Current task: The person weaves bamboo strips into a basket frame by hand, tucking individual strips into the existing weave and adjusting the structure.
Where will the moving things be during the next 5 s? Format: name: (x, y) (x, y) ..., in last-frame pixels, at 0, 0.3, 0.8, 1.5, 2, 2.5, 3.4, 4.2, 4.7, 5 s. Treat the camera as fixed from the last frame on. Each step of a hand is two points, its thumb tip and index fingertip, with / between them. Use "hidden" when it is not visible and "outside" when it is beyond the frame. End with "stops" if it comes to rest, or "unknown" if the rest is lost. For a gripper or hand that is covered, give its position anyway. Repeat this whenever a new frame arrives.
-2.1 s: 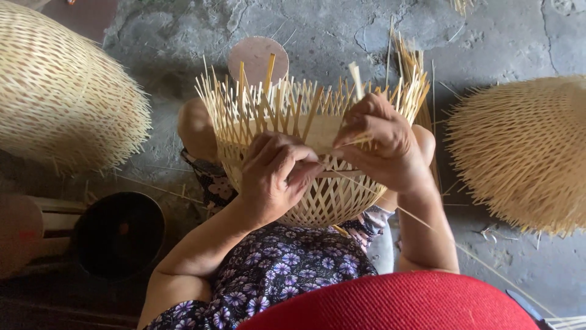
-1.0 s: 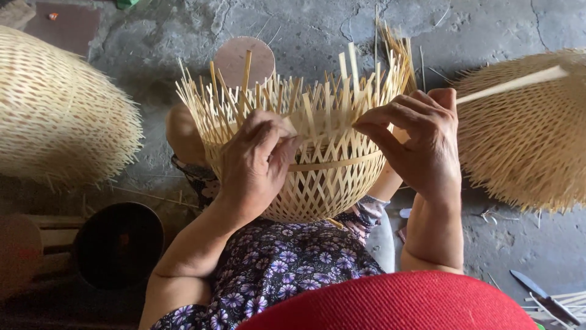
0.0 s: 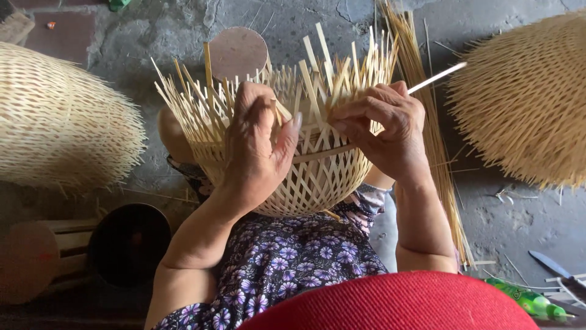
long thin bamboo strip: (410, 91) (429, 94) (440, 96) (433, 93) (414, 94) (401, 109) (445, 112) (442, 123) (442, 126) (445, 115)
left hand: (296, 116)/(282, 112) (296, 112)/(282, 107) (301, 115)/(287, 104) (309, 113)/(293, 112) (309, 116)/(291, 113) (309, 112)/(292, 108) (312, 113)/(295, 114) stops
right hand: (330, 121)/(337, 115) (355, 153)/(359, 137) (340, 194)/(340, 162) (342, 185)/(345, 135) (329, 119)/(337, 117) (311, 174)/(312, 167) (354, 114)/(361, 110) (338, 111)/(340, 112) (361, 111)/(357, 103) (330, 124)/(347, 117)

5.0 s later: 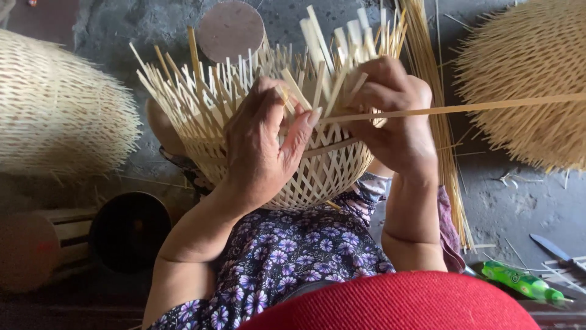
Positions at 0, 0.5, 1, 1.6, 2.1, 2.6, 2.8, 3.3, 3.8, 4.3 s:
long thin bamboo strip: (456, 108) (440, 91) (399, 88) (396, 85) (393, 73) (393, 78) (393, 78) (396, 77) (391, 76) (391, 80)
left hand: (313, 111)/(294, 110) (311, 115)/(294, 115) (312, 106)/(293, 107) (296, 138)/(241, 113) (311, 158)/(281, 126) (315, 117)/(287, 118) (308, 111)/(287, 111) (308, 211)/(287, 159) (304, 216)/(286, 164) (304, 197)/(289, 171)
right hand: (330, 116)/(349, 109) (327, 116)/(344, 111) (312, 144)/(307, 135) (334, 121)/(335, 115) (337, 113)/(337, 113) (332, 116)/(336, 115) stops

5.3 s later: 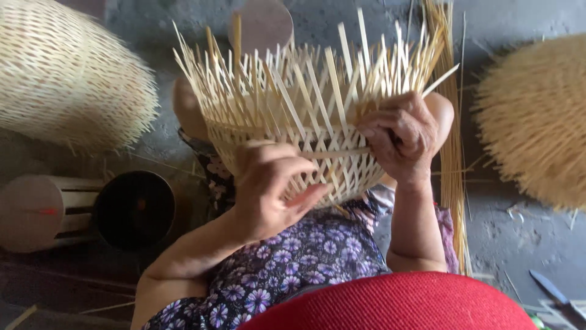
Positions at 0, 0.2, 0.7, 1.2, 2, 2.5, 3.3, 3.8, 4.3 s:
long thin bamboo strip: (426, 92) (425, 93) (422, 86) (419, 91) (418, 97) (421, 97) (425, 95) (426, 85) (463, 129)
left hand: (327, 176)/(306, 166) (333, 168)/(304, 135) (336, 170)/(305, 137) (291, 117)/(279, 95) (311, 130)/(275, 88) (324, 127)/(313, 119) (310, 139)/(284, 116) (330, 159)/(315, 136) (193, 112)/(175, 88)
right hand: (358, 124)/(366, 124) (358, 123)/(368, 121) (358, 129)/(367, 126) (357, 129)/(368, 127) (355, 132)/(364, 130) (358, 130)/(366, 129) (358, 132)/(366, 129) (356, 125)/(365, 120) (433, 124)/(430, 102)

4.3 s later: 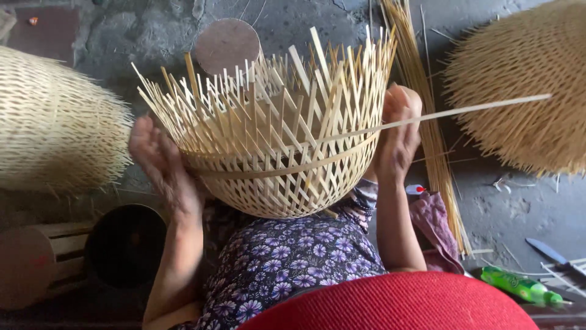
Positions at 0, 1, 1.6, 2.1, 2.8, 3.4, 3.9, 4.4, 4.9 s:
long thin bamboo strip: (435, 116) (448, 128) (447, 156) (451, 170) (457, 168) (455, 182) (456, 185) (460, 173) (461, 194)
left hand: (168, 135)/(146, 114) (287, 160)/(279, 143) (294, 158)/(278, 147) (295, 159)/(280, 151) (298, 159)/(280, 151) stops
right hand: (406, 114)/(400, 93) (324, 124)/(326, 110) (321, 145)/(325, 122) (311, 143)/(325, 121) (300, 139)/(313, 123) (296, 137)/(304, 121) (293, 146)/(294, 130) (297, 143)/(298, 129) (294, 146)/(298, 126)

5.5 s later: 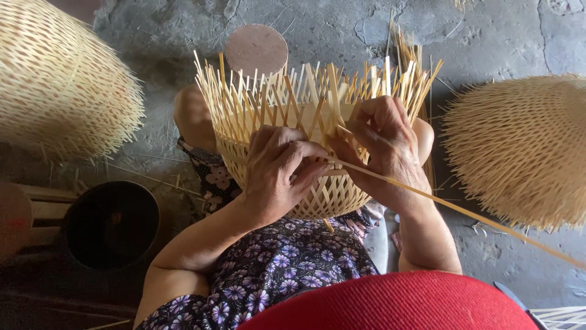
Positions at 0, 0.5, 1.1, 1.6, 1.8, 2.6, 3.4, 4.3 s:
long thin bamboo strip: (458, 208) (374, 135) (460, 123) (464, 116) (456, 109) (430, 118) (398, 134) (401, 133)
left hand: (328, 166)/(315, 152) (325, 160)/(310, 154) (318, 156)/(316, 146) (322, 142)/(312, 140) (315, 138)/(305, 142) (325, 130)/(308, 135) (327, 179)/(311, 135) (320, 199)/(307, 146)
right hand: (328, 145)/(340, 129) (335, 143)/(345, 138) (340, 170)/(345, 157) (383, 135)/(375, 126) (379, 127)/(376, 126) (364, 141)/(375, 140) stops

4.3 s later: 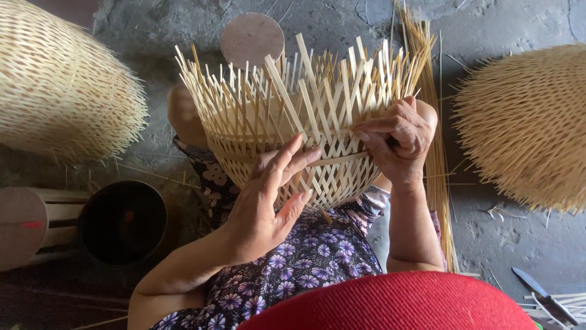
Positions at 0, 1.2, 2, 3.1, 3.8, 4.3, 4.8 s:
long thin bamboo strip: (394, 121) (386, 132) (387, 133) (384, 132) (386, 137) (384, 131) (387, 129)
left hand: (311, 195)/(291, 141) (276, 151)/(267, 152) (281, 148)/(268, 157) (298, 135)/(286, 125) (326, 135)/(309, 118) (334, 140)/(322, 128) (346, 136)/(340, 117)
right hand: (354, 131)/(363, 130) (353, 141)/(365, 141) (350, 141)/(363, 142) (348, 142)/(361, 142) (350, 142)/(360, 144) (344, 145)/(355, 144) (341, 142)/(356, 141)

